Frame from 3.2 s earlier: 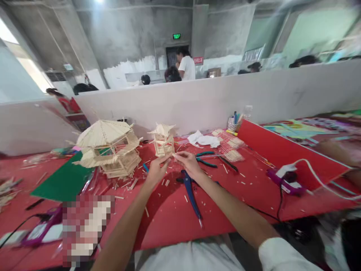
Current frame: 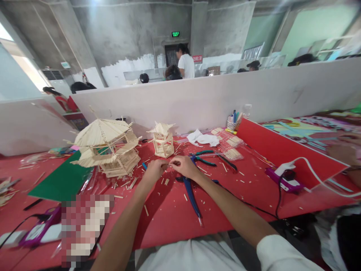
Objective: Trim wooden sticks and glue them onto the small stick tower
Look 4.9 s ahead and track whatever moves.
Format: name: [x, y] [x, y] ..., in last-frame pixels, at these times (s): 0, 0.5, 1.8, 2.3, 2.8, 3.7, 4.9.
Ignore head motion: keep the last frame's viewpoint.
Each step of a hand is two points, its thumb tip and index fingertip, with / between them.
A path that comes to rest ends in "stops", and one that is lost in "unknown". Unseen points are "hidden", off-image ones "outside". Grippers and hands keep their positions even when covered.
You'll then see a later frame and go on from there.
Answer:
dark blue cutting pliers: [190, 191] [190, 191] [173, 162] [169, 166] [170, 166] [166, 167] [176, 173]
thin wooden stick: [169, 163] [166, 162] [158, 159] [160, 164] [160, 164] [159, 164] [163, 169]
left hand: [167, 167]/[170, 168] [164, 165]/[164, 169] [161, 162]/[160, 163] [163, 167]/[162, 168] [163, 168]/[162, 169] [163, 168]/[160, 169] [163, 170]/[160, 173]
right hand: [171, 165]/[168, 165] [174, 163]/[171, 157] [175, 165]/[175, 166] [174, 168]/[172, 168] [174, 169]/[171, 168] [170, 169]/[175, 169] [178, 176]/[186, 172]

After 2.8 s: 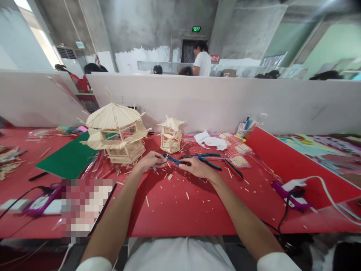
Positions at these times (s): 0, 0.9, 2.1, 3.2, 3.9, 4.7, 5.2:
dark blue cutting pliers: [178, 162] [173, 162] [182, 170] [194, 191] stops
thin wooden stick: [166, 157] [165, 157] [168, 164] [174, 158] [178, 154] [174, 166] [171, 175]
left hand: [169, 162]/[167, 163] [168, 162]/[165, 163] [167, 165]/[164, 167] [176, 161]/[177, 154] [166, 163]/[170, 159] [163, 166]/[169, 165] [163, 166]/[164, 164]
right hand: [180, 165]/[177, 163] [175, 164]/[179, 166] [182, 172]/[190, 170] [176, 158]/[176, 158] [179, 155]/[179, 156] [175, 167]/[176, 167] [174, 177]/[172, 179]

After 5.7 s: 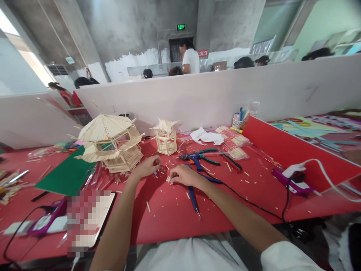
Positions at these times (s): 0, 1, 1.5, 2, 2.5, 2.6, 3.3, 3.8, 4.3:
thin wooden stick: hidden hidden hidden hidden hidden hidden [152, 137] [153, 137] [168, 155]
left hand: [158, 166]/[160, 165] [167, 184]/[167, 179] [167, 171]/[169, 169] [151, 144]/[152, 143] [152, 138]/[153, 137] [153, 138]/[154, 137] [153, 138]/[154, 137] [153, 138]/[153, 136] [167, 155]/[166, 158]
right hand: [171, 182]/[171, 182] [175, 174]/[173, 176] [176, 170]/[173, 171] [175, 170]/[173, 172] [175, 172]/[172, 174] [175, 172]/[172, 175] [173, 173]/[172, 175] [173, 173]/[172, 175] [172, 166]/[171, 161]

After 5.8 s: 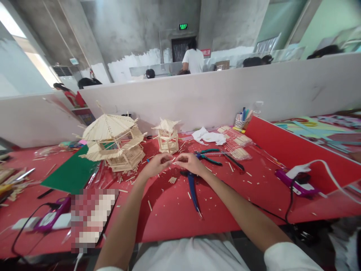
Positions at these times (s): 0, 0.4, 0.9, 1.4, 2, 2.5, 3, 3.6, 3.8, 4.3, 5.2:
left hand: [172, 162]/[174, 161] [177, 161]/[176, 158] [179, 162]/[179, 154] [178, 160]/[179, 155] [177, 159]/[177, 161] [177, 159]/[177, 161] [178, 160]/[179, 158] [176, 156]/[176, 155] [175, 155]/[175, 153] [175, 157]/[175, 156] [176, 157]/[177, 157]
right hand: [176, 163]/[176, 163] [177, 158]/[180, 154] [178, 159]/[180, 154] [178, 159]/[182, 155] [176, 163]/[180, 157] [176, 163]/[179, 157] [176, 163]/[180, 156] [176, 159]/[178, 156] [179, 155]/[178, 156] stops

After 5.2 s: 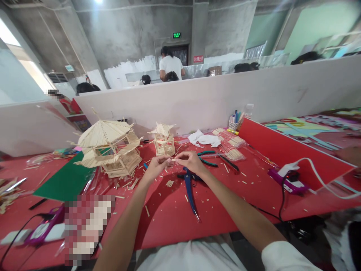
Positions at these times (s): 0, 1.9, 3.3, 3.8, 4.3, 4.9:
dark blue cutting pliers: [189, 189] [189, 189] [195, 186] [178, 160] [173, 166] [169, 169]
thin wooden stick: [171, 160] [171, 167] [163, 159] [160, 159] [162, 161] [162, 167]
left hand: [172, 160]/[173, 160] [174, 171]/[171, 173] [166, 162]/[164, 163] [164, 161]/[162, 162] [166, 166]/[164, 166] [165, 171]/[163, 171]
right hand: [176, 160]/[175, 160] [174, 168]/[173, 169] [194, 190]/[191, 172] [179, 163]/[179, 162] [174, 168]/[172, 166] [173, 171]/[171, 173]

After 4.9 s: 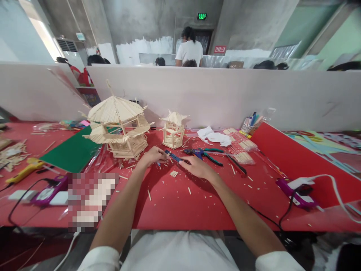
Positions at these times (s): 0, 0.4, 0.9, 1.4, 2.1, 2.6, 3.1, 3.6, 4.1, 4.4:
dark blue cutting pliers: [177, 159] [177, 159] [176, 159] [177, 159] [174, 160] [180, 159] [189, 175] [187, 181] stops
thin wooden stick: [168, 155] [169, 155] [168, 156] [168, 156] [167, 157] [163, 152] [163, 152] [170, 158] [176, 157] [177, 164]
left hand: [171, 160]/[168, 159] [170, 161]/[168, 160] [170, 161]/[168, 161] [169, 161]/[168, 161] [169, 161]/[166, 161] [168, 156]/[164, 157] [167, 154]/[163, 156] [172, 158]/[168, 159] [179, 162]/[176, 164] [172, 174]/[177, 169]
right hand: [180, 162]/[177, 163] [180, 162]/[176, 163] [180, 163]/[176, 163] [178, 163]/[178, 164] [176, 162]/[179, 164] [180, 161]/[187, 163] [184, 171]/[193, 169] [177, 167]/[181, 159] [178, 157]/[175, 158] [180, 160]/[178, 161]

